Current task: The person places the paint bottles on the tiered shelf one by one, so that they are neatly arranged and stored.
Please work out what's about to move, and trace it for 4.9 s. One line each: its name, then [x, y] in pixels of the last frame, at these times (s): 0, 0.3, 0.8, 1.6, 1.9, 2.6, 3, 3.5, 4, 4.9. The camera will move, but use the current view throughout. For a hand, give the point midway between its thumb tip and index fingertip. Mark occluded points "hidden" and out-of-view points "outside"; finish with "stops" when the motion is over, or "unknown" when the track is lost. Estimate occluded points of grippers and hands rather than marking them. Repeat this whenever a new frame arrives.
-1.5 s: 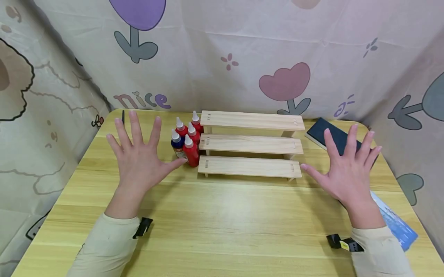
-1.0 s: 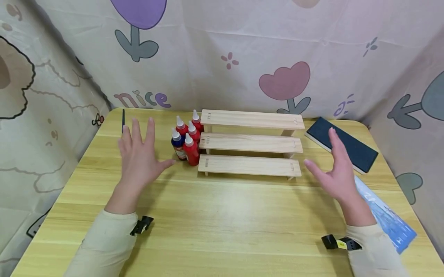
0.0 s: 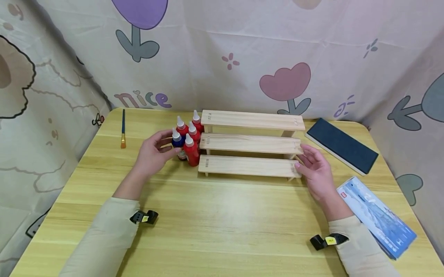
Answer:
blue paint bottle: [178, 145] [179, 145] [178, 145] [174, 146] [173, 146] [162, 136] [156, 127] [160, 115] [171, 98] [215, 96]
left hand: [172, 139] [172, 141] [172, 141] [167, 141] [165, 140] [152, 129] [146, 120] [149, 105] [160, 87] [211, 83]

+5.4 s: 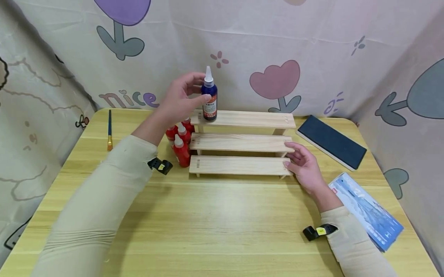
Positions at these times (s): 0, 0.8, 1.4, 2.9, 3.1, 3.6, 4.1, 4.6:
left hand: [207, 86] [201, 84] [182, 90] [174, 143] [173, 145] [172, 146] [172, 149] [167, 149]

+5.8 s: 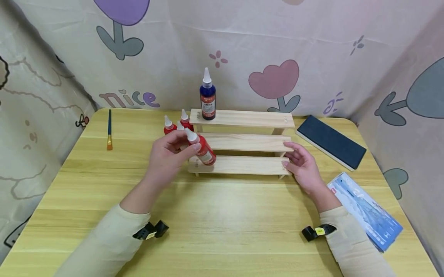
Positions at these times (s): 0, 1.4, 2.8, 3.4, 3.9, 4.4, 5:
red paint bottle: [202, 148] [266, 106] [284, 103] stops
left hand: [191, 139] [270, 91] [289, 89] [278, 89] [262, 99] [245, 114] [215, 123]

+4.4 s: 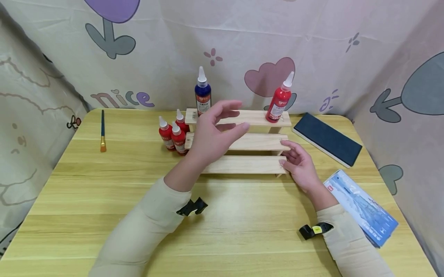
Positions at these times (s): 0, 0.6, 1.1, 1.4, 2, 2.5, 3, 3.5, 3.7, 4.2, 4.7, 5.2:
red paint bottle: [166, 134] [166, 134] [166, 134] [166, 134] [166, 135] [166, 136] [165, 137] [157, 143] [155, 145] [156, 146] [166, 139] [181, 133]
left hand: [241, 113] [211, 123] [174, 121] [156, 123] [156, 124] [157, 126] [157, 128] [145, 133] [143, 135] [142, 136] [152, 128] [170, 119]

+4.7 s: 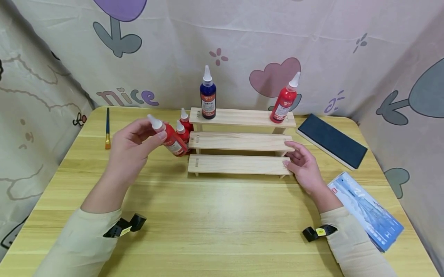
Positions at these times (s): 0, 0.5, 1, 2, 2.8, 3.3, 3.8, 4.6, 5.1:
red paint bottle: [171, 138] [185, 132] [197, 126] [206, 126] stops
left hand: [157, 126] [175, 118] [191, 113] [203, 112] [179, 101] [170, 111] [174, 125] [178, 130] [176, 130]

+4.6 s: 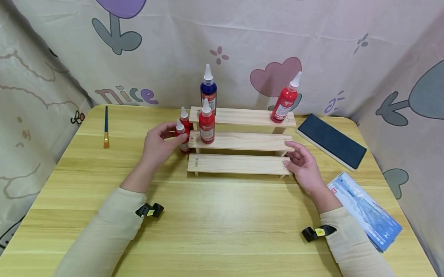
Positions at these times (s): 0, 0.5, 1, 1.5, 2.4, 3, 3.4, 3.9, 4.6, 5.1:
red paint bottle: [182, 138] [182, 139] [178, 144] [172, 151] [193, 155] [222, 149] [240, 142] [255, 129] [279, 126] [285, 131]
left hand: [178, 129] [176, 129] [167, 134] [159, 142] [181, 146] [213, 140] [235, 131] [255, 116] [283, 113] [292, 118]

